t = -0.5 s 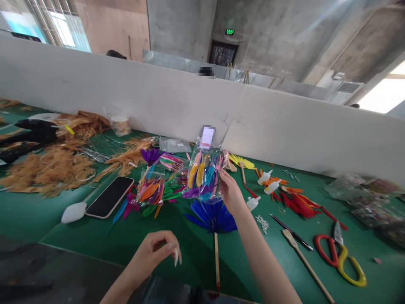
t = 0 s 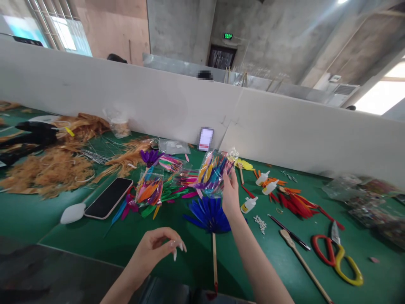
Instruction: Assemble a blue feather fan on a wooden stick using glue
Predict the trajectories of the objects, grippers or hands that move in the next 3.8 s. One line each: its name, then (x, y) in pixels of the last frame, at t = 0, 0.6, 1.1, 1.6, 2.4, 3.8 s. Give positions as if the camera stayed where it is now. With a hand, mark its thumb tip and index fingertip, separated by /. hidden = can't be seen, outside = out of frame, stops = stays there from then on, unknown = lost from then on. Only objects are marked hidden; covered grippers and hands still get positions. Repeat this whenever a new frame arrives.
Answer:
clear bag of multicolored feathers: (214, 171) (191, 182) stops
left hand: (180, 238)/(180, 248) (196, 213)/(193, 220) (224, 218)/(208, 194) (238, 219)/(216, 191) (242, 224)/(222, 197) (234, 236)/(253, 218)
right hand: (221, 170)/(223, 163) (249, 199)/(224, 183) (259, 204)/(235, 174) (280, 216)/(250, 178) (301, 227)/(271, 183) (299, 235)/(265, 191)

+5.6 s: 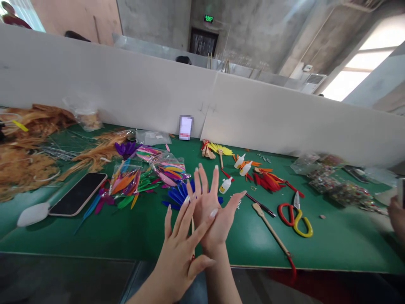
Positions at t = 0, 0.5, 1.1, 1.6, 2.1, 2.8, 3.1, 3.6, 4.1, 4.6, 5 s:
clear bag of multicolored feathers: (170, 171) (170, 171) (170, 171) (169, 171) (187, 162) (198, 207) (198, 204) (205, 202) (198, 196) (198, 193) (207, 182)
single blue feather: hidden hidden hidden hidden hidden hidden hidden hidden hidden (186, 195) (153, 174)
left hand: (216, 257)/(213, 210) (136, 291)/(129, 238) (15, 302)/(36, 272) (48, 288)/(53, 288) unknown

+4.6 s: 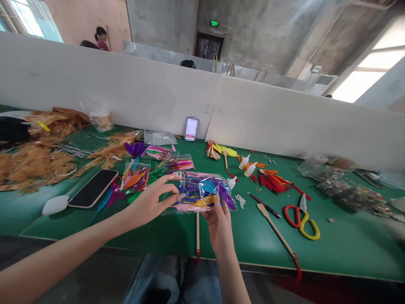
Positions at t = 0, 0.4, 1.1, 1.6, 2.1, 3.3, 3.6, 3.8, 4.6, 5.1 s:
clear bag of multicolored feathers: (202, 192) (211, 182) (159, 155) stops
single blue feather: (192, 191) (162, 170) (191, 204) (179, 225) (187, 225) (178, 196) (178, 197) (180, 196) (179, 196) (170, 197)
left hand: (179, 195)/(176, 201) (136, 170)/(136, 174) (158, 215)/(161, 217) (189, 224)/(184, 226) (195, 216)/(193, 201) (183, 192)/(175, 179) (184, 191)/(175, 179) (187, 193)/(178, 180) (186, 192)/(177, 181) (169, 187)/(164, 179)
right hand: (215, 197)/(213, 196) (220, 185)/(222, 187) (178, 207)/(170, 208) (181, 234)/(189, 256) (195, 234)/(200, 255) (198, 225)/(204, 204) (197, 225)/(204, 204) unknown

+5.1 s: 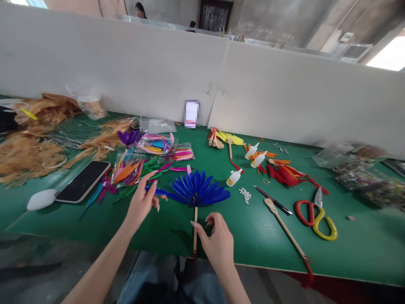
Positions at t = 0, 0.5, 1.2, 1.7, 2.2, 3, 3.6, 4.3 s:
blue feather fan on wooden stick: (196, 196) (195, 196) (187, 188) (187, 192) (190, 193) (192, 191) stops
single blue feather: (163, 193) (140, 248) (168, 217) (170, 225) (171, 234) (174, 235) (178, 236) (172, 234)
left hand: (160, 183)/(157, 173) (154, 216)/(160, 209) (191, 205)/(193, 208) (187, 204)/(188, 213) (191, 209)/(190, 214) (188, 205)/(189, 207) (189, 205)/(190, 205) (184, 208)/(186, 203)
right hand: (195, 222)/(207, 224) (194, 217)/(196, 230) (186, 218)/(187, 229) (197, 206)/(194, 210) (192, 203)/(188, 204) (191, 208)/(190, 202) (194, 206)/(194, 200) (195, 205)/(194, 199)

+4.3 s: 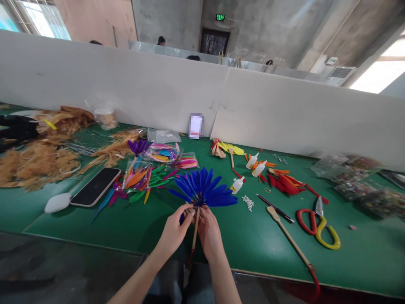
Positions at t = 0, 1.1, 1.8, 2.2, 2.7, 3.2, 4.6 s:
single blue feather: (181, 236) (166, 222) (167, 224) (167, 226) stops
left hand: (192, 212)/(193, 207) (177, 193)/(171, 206) (178, 194)/(171, 207) (177, 195)/(170, 209) (176, 195)/(170, 209) (176, 195)/(170, 208) (180, 196)/(174, 210)
right hand: (202, 209)/(201, 204) (199, 208)/(196, 206) (199, 207)/(195, 207) (198, 213)/(195, 212) (200, 214)/(195, 211) (201, 214)/(196, 211) (201, 213)/(198, 211)

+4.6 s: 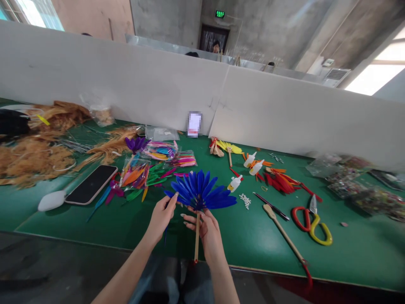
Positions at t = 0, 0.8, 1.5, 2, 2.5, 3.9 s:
single blue feather: (166, 226) (166, 228) (162, 224) (156, 213) (188, 212) (197, 159)
left hand: (179, 194)/(172, 208) (178, 196)/(172, 209) (166, 201)/(166, 193) (148, 191)/(148, 183) (179, 198)/(178, 188) (200, 165)/(191, 169)
right hand: (200, 211)/(197, 209) (200, 213)/(197, 208) (200, 215)/(198, 205) (197, 214)/(198, 205) (207, 209)/(193, 206) (211, 211)/(192, 212)

